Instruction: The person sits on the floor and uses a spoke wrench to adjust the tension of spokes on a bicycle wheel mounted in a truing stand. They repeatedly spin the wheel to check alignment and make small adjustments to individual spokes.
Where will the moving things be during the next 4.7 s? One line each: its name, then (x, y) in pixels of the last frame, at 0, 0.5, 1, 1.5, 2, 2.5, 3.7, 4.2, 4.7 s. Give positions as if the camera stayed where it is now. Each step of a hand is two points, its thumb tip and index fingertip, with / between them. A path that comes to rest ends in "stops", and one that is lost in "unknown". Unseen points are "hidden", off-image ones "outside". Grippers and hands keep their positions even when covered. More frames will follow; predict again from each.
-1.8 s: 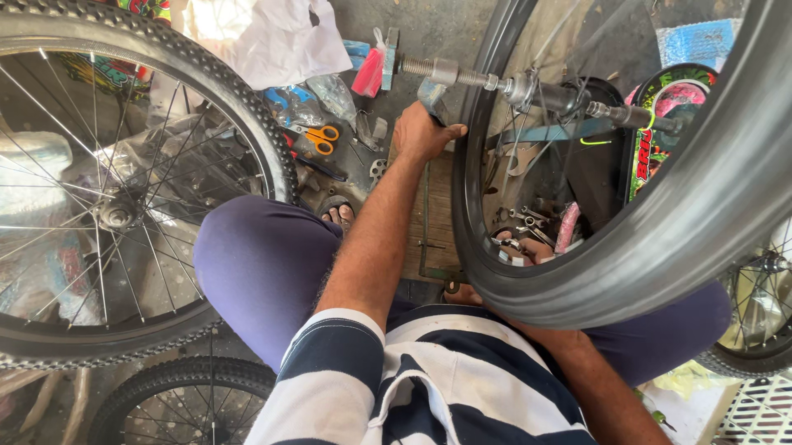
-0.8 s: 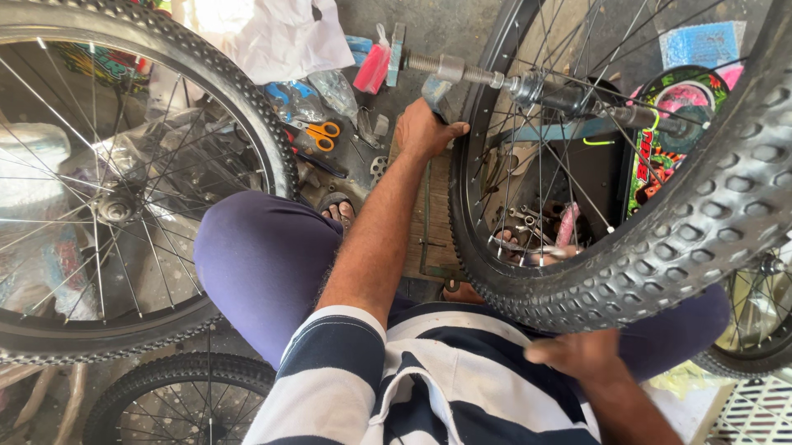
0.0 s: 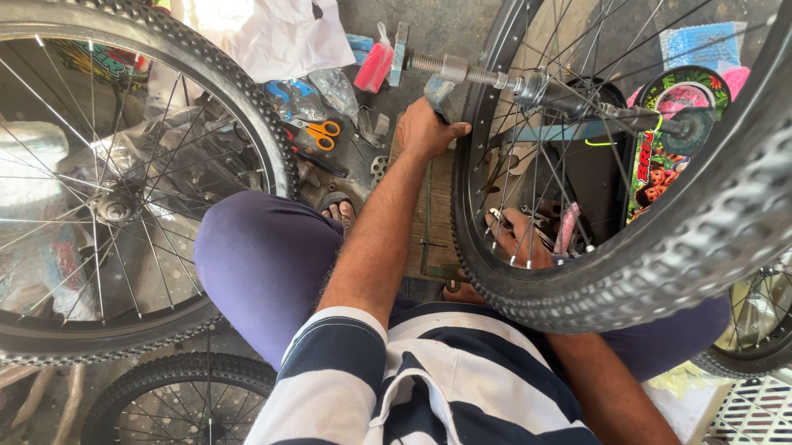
round silver spoke wrench: (497, 218) (520, 218) (481, 201) (478, 201) (480, 210) (479, 219) (490, 223) (484, 225) (483, 214)
left hand: (467, 131)/(441, 107) (462, 120)/(436, 113) (495, 171)/(495, 142) (500, 175)/(493, 158) (493, 165)/(500, 152) (495, 167)/(499, 158) (496, 174)/(501, 166) (496, 176)/(498, 169) (500, 193)/(504, 183)
right hand: (482, 255)/(487, 214) (523, 229)/(514, 210) (479, 199)/(485, 187) (475, 205)/(476, 190) (473, 214)/(488, 208) (478, 223)/(478, 202) (481, 229)/(492, 220) (483, 231)/(485, 209) (479, 218)/(482, 209)

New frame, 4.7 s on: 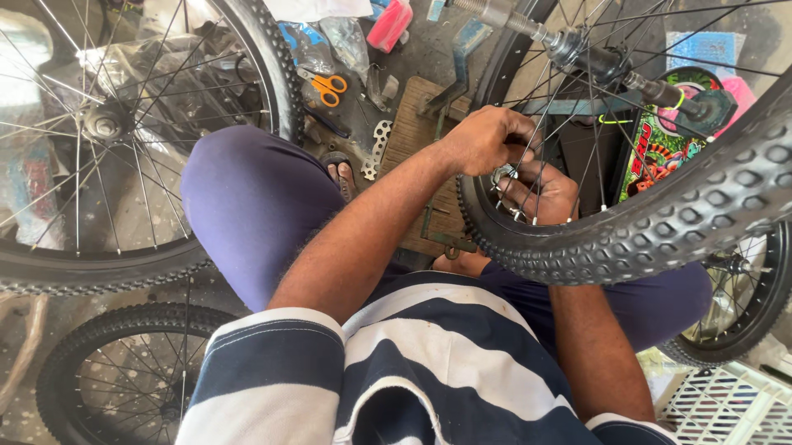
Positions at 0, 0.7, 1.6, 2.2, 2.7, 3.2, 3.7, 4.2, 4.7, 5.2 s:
round silver spoke wrench: (504, 178) hidden hidden hidden (517, 191) (514, 174) (503, 169) (500, 168) hidden hidden
left hand: (523, 158)/(528, 149) (516, 194)/(516, 170) (549, 215)/(528, 181) (553, 209)/(572, 201) (525, 197)/(520, 185) (521, 148)/(517, 113) (519, 148)/(517, 112) (519, 151)/(514, 116) (535, 169)/(517, 142) (537, 169)/(515, 146)
right hand: (499, 181)/(502, 173) (493, 259)/(503, 234) (522, 274)/(537, 248) (610, 230)/(603, 214) (525, 201)/(522, 180) (519, 173)/(524, 159) (498, 175)/(505, 162) (503, 168)/(508, 153) (504, 162)/(507, 159) (499, 165)/(513, 164)

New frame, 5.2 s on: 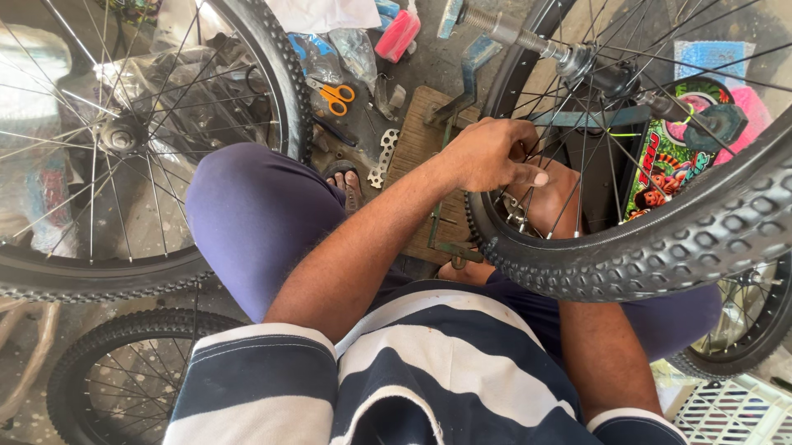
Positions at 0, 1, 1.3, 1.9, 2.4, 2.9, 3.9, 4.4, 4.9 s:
round silver spoke wrench: hidden (511, 193) (509, 188) (505, 189) (514, 199) (525, 211) (532, 187) (509, 190) (502, 187)
left hand: (545, 184)/(524, 160) (543, 184)/(523, 159) (543, 182)/(521, 157) (544, 180)/(523, 157) (541, 180)/(527, 151) (577, 177)/(542, 166) (534, 182)/(520, 146) (526, 173)/(520, 136) (530, 164)/(520, 137)
right hand: (507, 178)/(522, 177) (513, 171)/(524, 167) (516, 184)/(515, 173) (510, 189)/(506, 190) (499, 188)/(505, 176) (547, 227)/(520, 205) (533, 182)/(536, 173) (511, 198)/(517, 188) (490, 196)/(506, 191)

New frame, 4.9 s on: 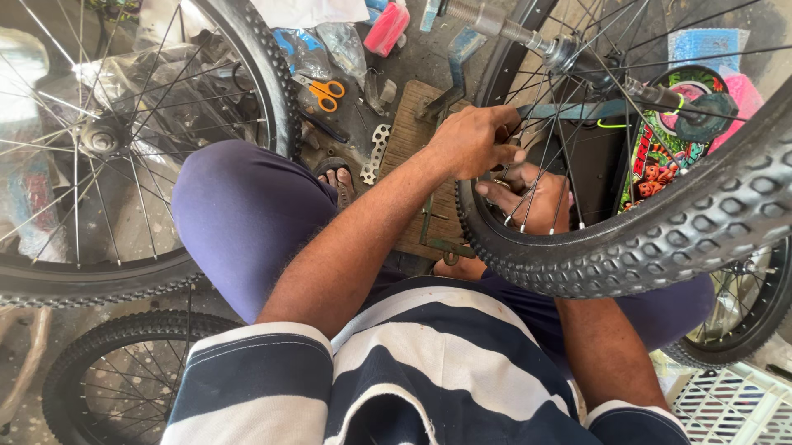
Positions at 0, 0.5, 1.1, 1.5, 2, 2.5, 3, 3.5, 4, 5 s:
black-spoked bicycle wheel with knobby tire: (594, 68) (594, 70) (590, 68) (594, 66) (586, 71) (584, 68) (603, 64) (590, 62) (580, 66) (576, 69)
round silver spoke wrench: (495, 183) (502, 197) (503, 191) (519, 212) (500, 192) (523, 163) hidden hidden hidden hidden
left hand: (522, 159)/(512, 132) (534, 154)/(509, 144) (531, 151)/(510, 140) (543, 158)/(517, 150) (526, 149)/(509, 135) (454, 109)/(427, 84) (474, 104)/(454, 80) stops
right hand: (482, 192)/(499, 187) (490, 209)/(496, 190) (480, 197)/(502, 170) (543, 212)/(511, 188) (480, 201)/(492, 189) (523, 171)/(521, 160) (603, 272)/(610, 223) (505, 248)/(538, 209) (535, 213)/(535, 188) (511, 227)/(512, 210)

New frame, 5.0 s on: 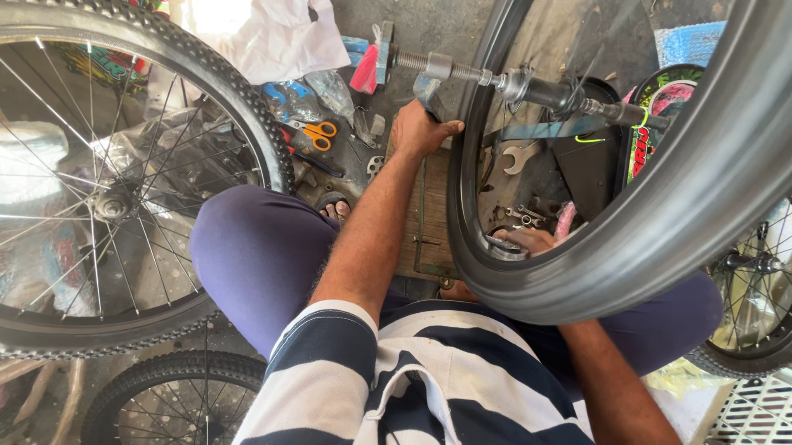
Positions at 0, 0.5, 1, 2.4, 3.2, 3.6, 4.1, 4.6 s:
round silver spoke wrench: hidden hidden hidden hidden (510, 223) (482, 213) (477, 219) (473, 223)
left hand: (461, 129)/(439, 104) (461, 129)/(436, 111) (460, 129)/(435, 112) (460, 129)/(436, 111) (462, 199)/(445, 196) (483, 186)/(478, 182) stops
right hand: (503, 252)/(503, 235) (488, 289)/(487, 270) (478, 303)/(478, 276) (477, 306)/(488, 269) (505, 223)/(503, 212) (482, 210)/(480, 197) (475, 227)/(487, 215) (478, 229)/(480, 210)

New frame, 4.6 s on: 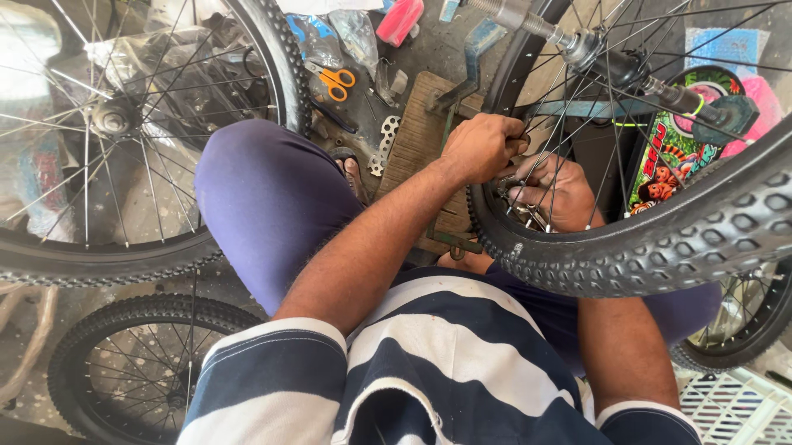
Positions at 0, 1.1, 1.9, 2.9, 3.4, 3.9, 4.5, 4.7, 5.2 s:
round silver spoke wrench: (507, 185) (503, 179) (503, 181) (503, 176) (502, 178) (509, 176) (510, 173) (504, 175) (526, 168)
left hand: (525, 146)/(515, 144) (529, 141)/(522, 139) (529, 141)/(522, 139) (529, 139)/(522, 136) (530, 139)/(526, 134) (532, 138)/(527, 134) (520, 144)/(531, 138) (518, 149)/(525, 142) (520, 178)/(511, 151)
right hand: (512, 192)/(516, 173) (499, 189)/(498, 177) (507, 185)/(502, 171) (500, 191)/(507, 181) (513, 186)/(511, 170) (493, 181)/(508, 171) (514, 177)/(511, 160) (515, 184)/(511, 165) (528, 191)/(523, 159)

